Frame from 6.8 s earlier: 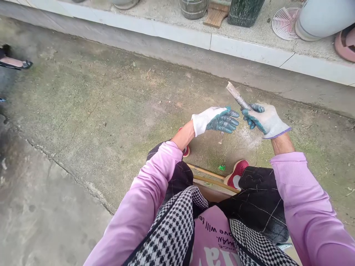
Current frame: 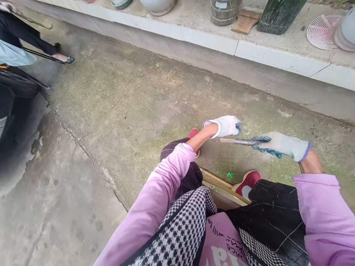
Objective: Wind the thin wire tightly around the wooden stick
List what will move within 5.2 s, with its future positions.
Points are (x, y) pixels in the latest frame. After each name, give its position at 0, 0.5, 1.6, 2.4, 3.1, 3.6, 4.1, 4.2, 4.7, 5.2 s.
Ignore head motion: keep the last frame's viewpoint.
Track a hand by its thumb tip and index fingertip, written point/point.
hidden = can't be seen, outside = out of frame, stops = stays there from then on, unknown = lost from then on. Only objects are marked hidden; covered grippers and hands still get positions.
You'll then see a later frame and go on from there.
wooden stick wrapped with thin wire: (247, 142) (258, 120) (257, 136) (260, 151) (267, 121) (253, 131) (254, 121) (253, 126) (254, 123) (258, 121)
left hand: (236, 133)/(237, 134) (246, 127)/(247, 127) (240, 131)/(245, 131) (250, 141)/(253, 142) (249, 130)/(252, 132) (244, 133)/(245, 133) (242, 127)/(247, 129) unknown
right hand: (252, 148)/(253, 147) (254, 129)/(258, 129) (255, 145)/(257, 144) (265, 161)/(263, 158) (262, 129)/(263, 128) (256, 137)/(256, 139) (250, 131)/(254, 129) (252, 137)/(254, 134) (254, 130)/(255, 132) (255, 132)/(258, 130)

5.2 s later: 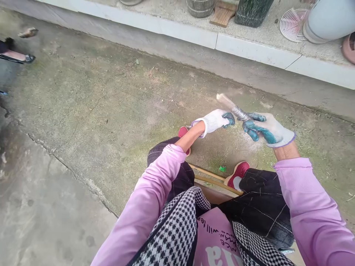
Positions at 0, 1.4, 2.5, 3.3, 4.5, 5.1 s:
wooden stick wrapped with thin wire: (242, 115) (239, 121) (240, 120) (240, 120) (235, 131) (242, 115)
left hand: (226, 123)/(231, 125) (229, 124)/(229, 126) (230, 130)/(232, 129) unknown
right hand: (240, 126)/(243, 123) (240, 126)/(240, 127) (240, 126)/(244, 126) (239, 127)/(243, 129) (240, 136)/(241, 138) (238, 124)/(244, 123)

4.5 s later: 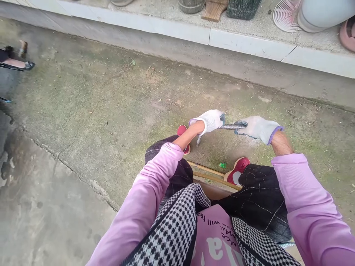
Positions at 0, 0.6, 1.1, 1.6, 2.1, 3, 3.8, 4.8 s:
wooden stick wrapped with thin wire: (232, 126) (237, 110) (233, 111) (231, 109) (237, 108) (239, 112) (236, 121) (247, 126)
left hand: (219, 124)/(221, 126) (232, 118)/(231, 118) (234, 117)/(232, 114) (234, 116)/(233, 113) (230, 116)/(229, 115) (227, 122)/(230, 123) (224, 122)/(225, 126) (236, 124)/(238, 126)
right hand: (237, 131)/(238, 133) (233, 119)/(239, 118) (229, 121)/(236, 119) (228, 119)/(235, 123) (232, 116)/(235, 118) (235, 121)/(240, 122) (240, 127)/(242, 129) (250, 132)/(254, 135)

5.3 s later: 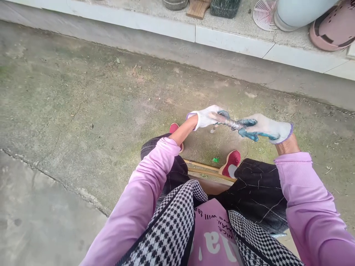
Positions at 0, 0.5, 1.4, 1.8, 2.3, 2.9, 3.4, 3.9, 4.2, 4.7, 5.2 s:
wooden stick wrapped with thin wire: (235, 125) (230, 126) (224, 126) (226, 108) (222, 128) (225, 109) (224, 124) (225, 113) (226, 107) (225, 126) (229, 114)
left hand: (222, 123)/(225, 123) (217, 122)/(218, 125) (211, 119)/(212, 122) (220, 121)/(222, 120) (209, 118)/(213, 119) (217, 120)/(222, 120) (211, 117)/(213, 117) (214, 119)/(216, 120) (218, 119)/(221, 118) (212, 115)/(213, 116) (218, 122)/(221, 121)

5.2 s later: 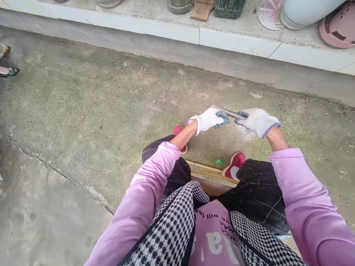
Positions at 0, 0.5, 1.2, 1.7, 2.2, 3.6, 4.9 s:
wooden stick wrapped with thin wire: (234, 115) (231, 130) (227, 123) (230, 118) (231, 118) (238, 112) (233, 98)
left hand: (222, 123)/(226, 122) (218, 120)/(221, 121) (215, 121)/(219, 123) (219, 121)/(222, 123) (222, 123)/(224, 124) (221, 123)/(223, 123) (247, 97)/(240, 106)
right hand: (235, 122)/(238, 124) (233, 139)/(234, 137) (234, 129)/(235, 130) (236, 124)/(238, 126) (236, 125)/(238, 126) (239, 121)/(241, 121) (224, 113)/(236, 115)

